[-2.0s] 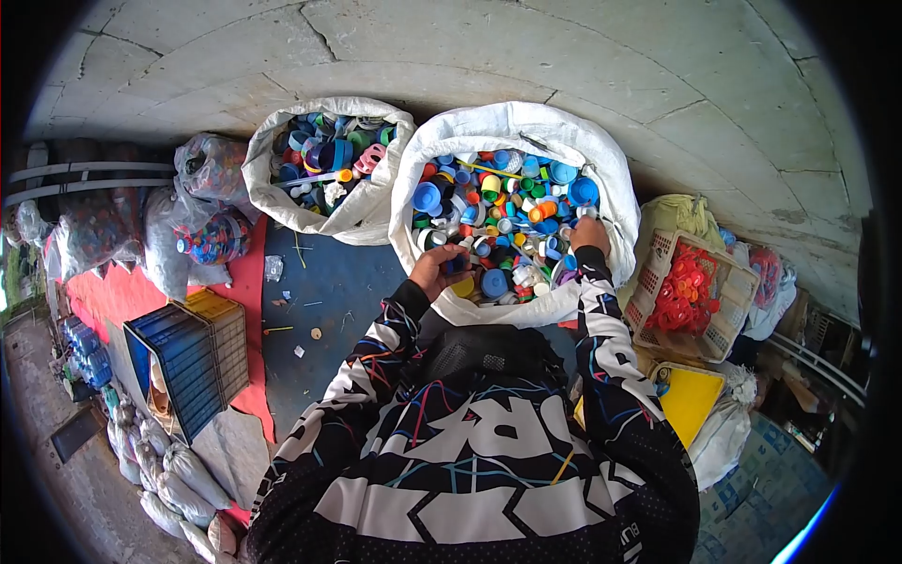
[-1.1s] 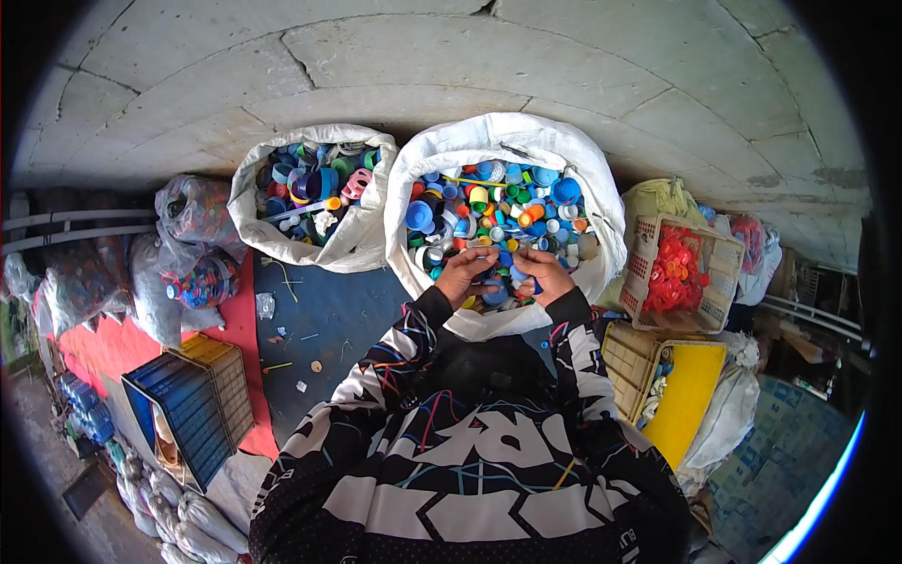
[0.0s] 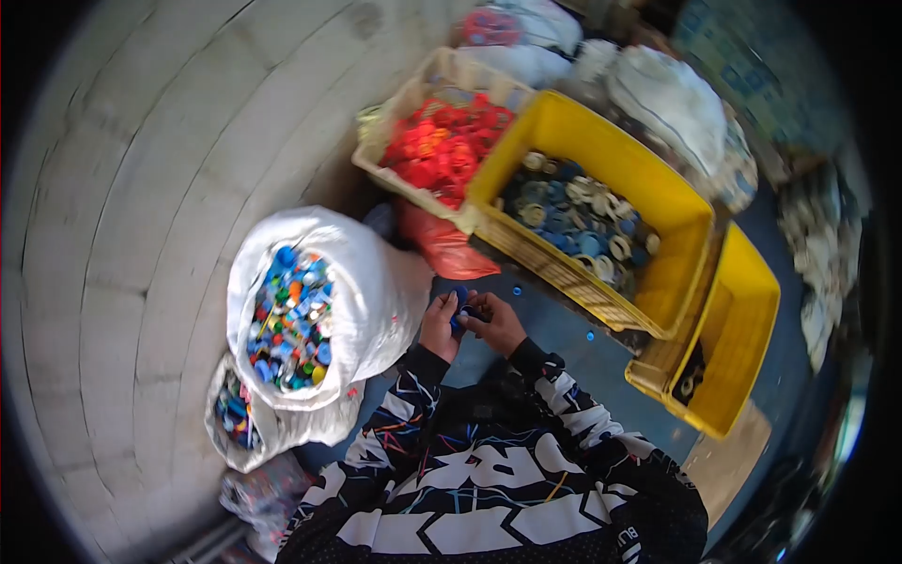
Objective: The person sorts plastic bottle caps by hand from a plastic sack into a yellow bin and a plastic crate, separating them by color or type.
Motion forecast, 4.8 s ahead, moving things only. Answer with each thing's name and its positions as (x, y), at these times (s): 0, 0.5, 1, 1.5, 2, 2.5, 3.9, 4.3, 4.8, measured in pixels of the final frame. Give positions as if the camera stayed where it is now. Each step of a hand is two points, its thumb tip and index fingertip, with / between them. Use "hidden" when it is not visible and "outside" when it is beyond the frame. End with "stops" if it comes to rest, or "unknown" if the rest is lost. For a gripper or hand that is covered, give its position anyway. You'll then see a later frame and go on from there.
handful of dark blue bottle caps: (457, 313) (655, 343) (695, 354) (701, 355) (694, 360) hidden hidden hidden hidden
dark blue bottle caps: (472, 312) (658, 367) (684, 386) (697, 380) (697, 373) hidden hidden hidden hidden
left hand: (452, 293)/(459, 292) (660, 333)/(659, 339) (700, 348)/(697, 353) (705, 349)/(703, 353) (701, 353)/(697, 357) (697, 353)/(696, 358) (351, 400)/(363, 405) (305, 340)/(298, 345) (298, 326)/(293, 335)
right hand: (463, 316)/(471, 307) (670, 356)/(662, 356) (692, 384)/(689, 383) (701, 379)/(700, 378) (702, 381)/(698, 382) (694, 380)/(693, 378) (362, 337)/(356, 332) (311, 302)/(304, 299) (304, 299)/(301, 293)

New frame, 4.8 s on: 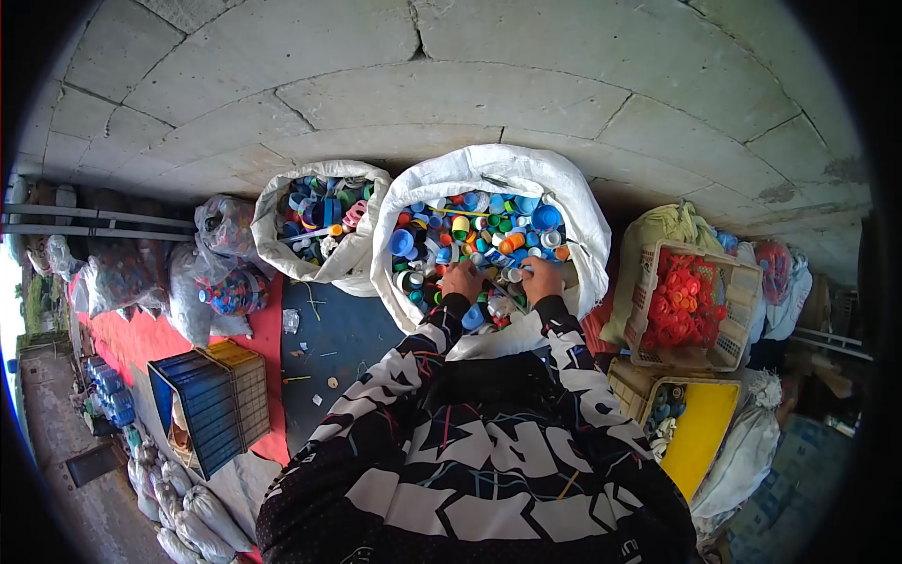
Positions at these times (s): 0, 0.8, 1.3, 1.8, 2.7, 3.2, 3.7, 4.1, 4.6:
handful of light blue bottle caps: hidden hidden hidden hidden (397, 299) (378, 291) (417, 274) (422, 269) (425, 281)
left hand: (485, 273)/(471, 270) (447, 262)/(433, 260) (440, 262)/(435, 270) (443, 263)/(428, 271) (398, 285)/(396, 297) (374, 281)/(376, 290) (418, 269)/(422, 276) (426, 268)/(419, 279) (436, 287)/(418, 293)
right hand: (521, 271)/(525, 264) (533, 241)/(537, 234) (502, 234)/(519, 235) (532, 227)/(541, 238) (410, 260)/(420, 245) (398, 266)/(409, 247) (418, 292)/(423, 271) (453, 276)/(434, 264) (452, 267)/(432, 268)

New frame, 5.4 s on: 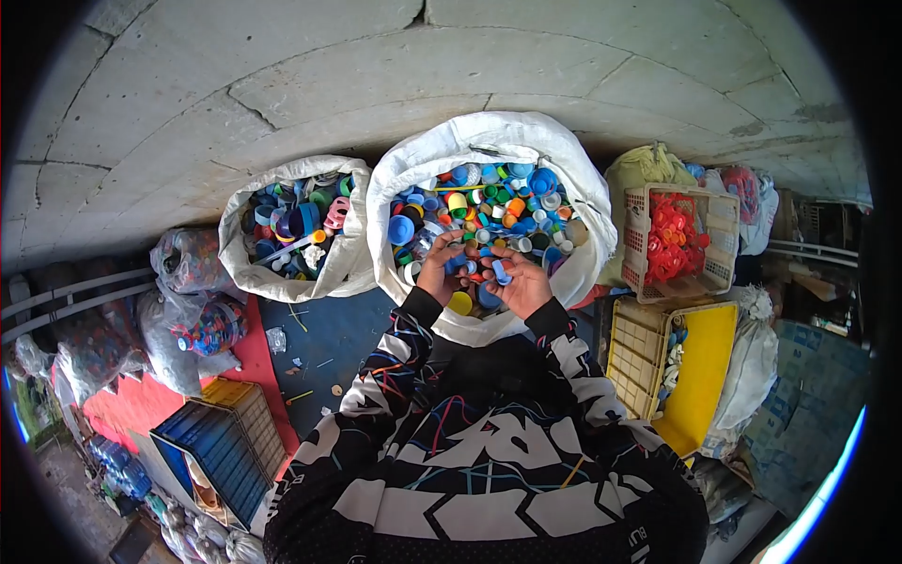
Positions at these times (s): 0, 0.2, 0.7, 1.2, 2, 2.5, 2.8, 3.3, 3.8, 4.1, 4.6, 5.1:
handful of light blue bottle caps: (455, 264) (498, 264) (651, 358) (690, 406) hidden hidden hidden hidden hidden hidden hidden hidden
handful of light blue bottle caps: (500, 272) (541, 276) (664, 374) (679, 435) hidden hidden hidden hidden hidden hidden hidden hidden
small blue bottle cap: hidden hidden hidden hidden hidden hidden hidden (561, 235) (573, 269) (546, 237) hidden hidden
left hand: (458, 248)/(463, 236) (500, 250)/(508, 245) (660, 347)/(660, 345) (694, 402)/(695, 401) (688, 377)/(681, 380) (570, 356)/(565, 373) (505, 319)/(504, 331) (530, 248)/(529, 242) (536, 229)/(539, 218) (509, 213)/(505, 203) (468, 264)/(467, 276) (475, 269)/(469, 263)
right hand: (508, 269)/(496, 252) (546, 286)/(541, 261) (672, 369)/(665, 361) (677, 441)/(684, 430) (667, 396)/(665, 387) (636, 331)/(638, 321) (563, 243)/(557, 229) (554, 241)/(557, 233) (573, 256)/(572, 258) (548, 236)/(545, 228) (522, 243)/(516, 224) (534, 238)/(537, 220)

